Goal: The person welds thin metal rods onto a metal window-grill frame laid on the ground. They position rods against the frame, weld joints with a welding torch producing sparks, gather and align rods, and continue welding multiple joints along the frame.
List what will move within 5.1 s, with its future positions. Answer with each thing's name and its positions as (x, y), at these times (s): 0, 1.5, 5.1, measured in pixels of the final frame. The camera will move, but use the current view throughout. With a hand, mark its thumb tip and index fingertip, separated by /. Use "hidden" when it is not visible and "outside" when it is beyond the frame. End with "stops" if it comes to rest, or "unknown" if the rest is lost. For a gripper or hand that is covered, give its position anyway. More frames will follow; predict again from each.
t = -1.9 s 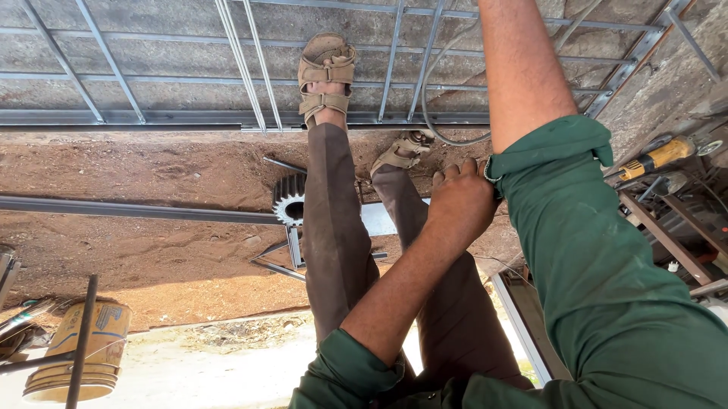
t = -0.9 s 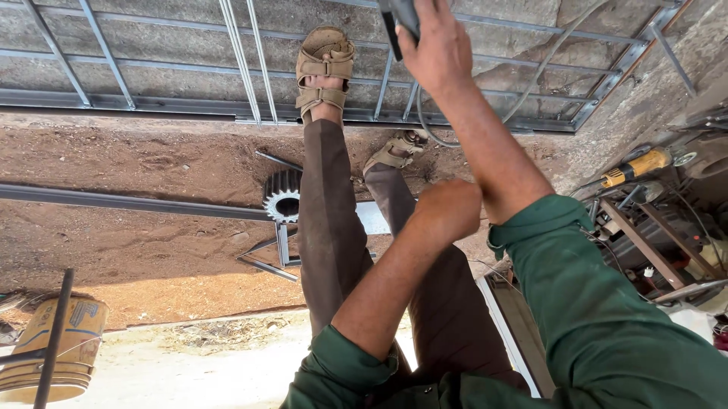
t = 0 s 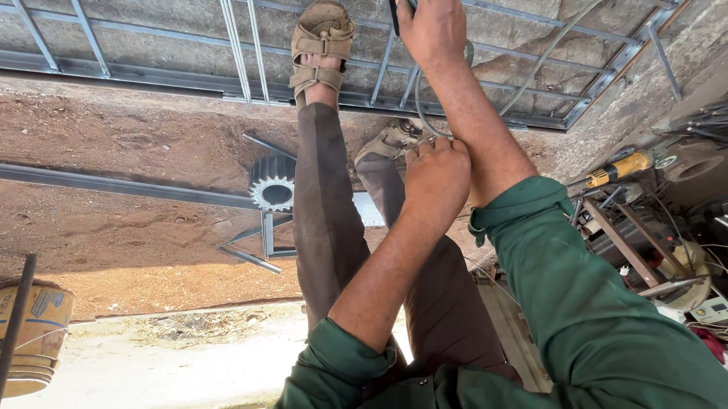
left hand: (451, 168)/(447, 152) (445, 156)/(435, 138) (487, 146)/(476, 115)
right hand: (398, 3)/outside (397, 7)/(402, 11) unknown

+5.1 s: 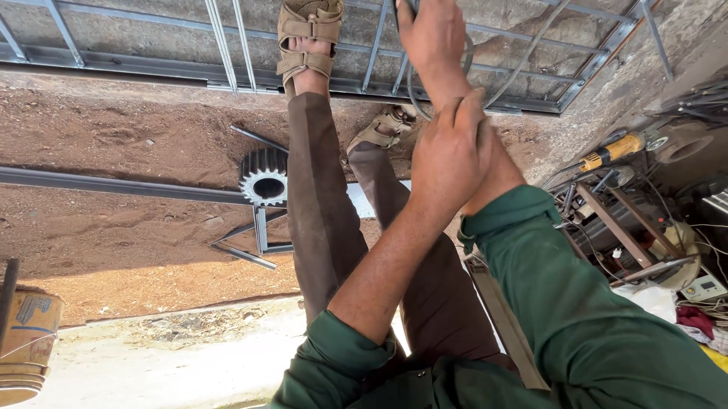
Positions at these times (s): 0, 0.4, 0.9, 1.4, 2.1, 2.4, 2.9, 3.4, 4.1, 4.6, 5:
welding electrode holder with cable: hidden (365, 41) (366, 37) (362, 36) (359, 35) (357, 35) (393, 37) stops
left hand: (487, 124)/(475, 91) (490, 130)/(476, 99) (491, 135)/(475, 104) (491, 137)/(475, 106) (490, 137)/(475, 106) (490, 137)/(475, 107) (494, 137)/(475, 110) stops

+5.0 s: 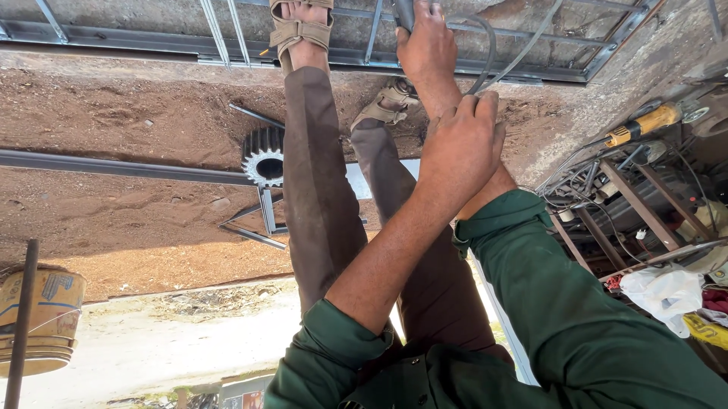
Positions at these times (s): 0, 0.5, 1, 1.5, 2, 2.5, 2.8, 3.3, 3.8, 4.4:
welding electrode holder with cable: (403, 13) (365, 84) (359, 74) (357, 73) (363, 75) (361, 71) (358, 72) (356, 72) (354, 69) (360, 72)
left hand: (504, 129)/(488, 96) (496, 128)/(479, 99) (493, 125)/(477, 93) (491, 121)/(473, 96) (488, 123)/(471, 93) (490, 120)/(473, 94) (491, 119)/(474, 98) (489, 121)/(471, 89) stops
right hand: (401, 30)/outside (370, 116)/(381, 70) (365, 109)/(374, 61) (362, 108)/(376, 62) (366, 108)/(380, 59) (365, 102)/(380, 56) (362, 104)/(376, 56) (361, 105)/(375, 58) (359, 106)/(373, 57) (365, 110)/(379, 61)

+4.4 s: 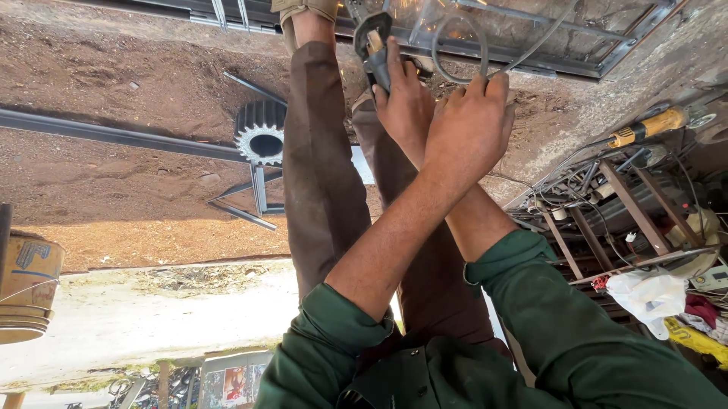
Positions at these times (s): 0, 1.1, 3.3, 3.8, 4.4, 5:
welding electrode holder with cable: (375, 48) (403, 40) (427, 201) (479, 118) (252, 89) (249, 82)
bunch of thin metal rods: (229, 14) (229, 14) hidden (162, 144) (177, 243) (136, 210)
right hand: (377, 90)/(397, 37) (423, 90)/(448, 49) (428, 222)/(448, 195) (462, 165)/(472, 99) (253, 117)/(262, 65) (234, 105)/(242, 65)

